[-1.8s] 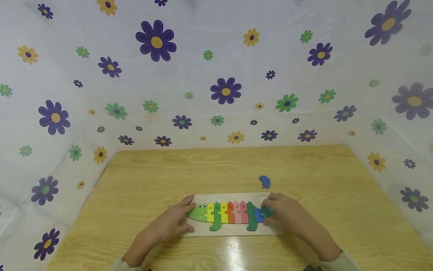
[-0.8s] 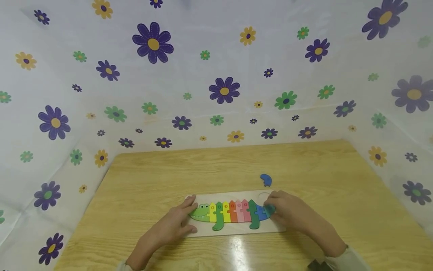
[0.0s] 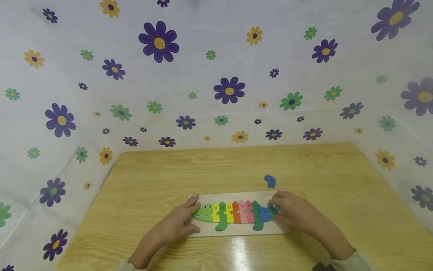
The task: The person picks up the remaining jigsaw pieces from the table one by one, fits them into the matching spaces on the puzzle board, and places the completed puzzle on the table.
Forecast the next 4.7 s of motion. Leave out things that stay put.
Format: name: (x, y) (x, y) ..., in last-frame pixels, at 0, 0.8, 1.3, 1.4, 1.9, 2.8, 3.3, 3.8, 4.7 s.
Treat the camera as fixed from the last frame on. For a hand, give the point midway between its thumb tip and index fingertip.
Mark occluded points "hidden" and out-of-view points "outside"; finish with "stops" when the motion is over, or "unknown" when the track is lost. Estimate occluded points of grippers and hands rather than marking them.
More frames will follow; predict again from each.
right hand: (270, 211) (270, 201) (272, 190) (273, 189) (274, 181) (274, 176) (273, 176) (271, 178) (267, 181)

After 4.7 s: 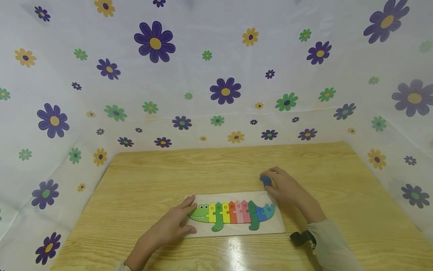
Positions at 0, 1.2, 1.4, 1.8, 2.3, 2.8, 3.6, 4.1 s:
dark blue tail-tip jigsaw piece: (266, 181) (269, 183) (270, 182) (271, 182) (273, 182) (269, 182) (255, 185) (256, 186)
right hand: (263, 181) (266, 183) (266, 183) (267, 183) (269, 183) (268, 182) (254, 183) (253, 186)

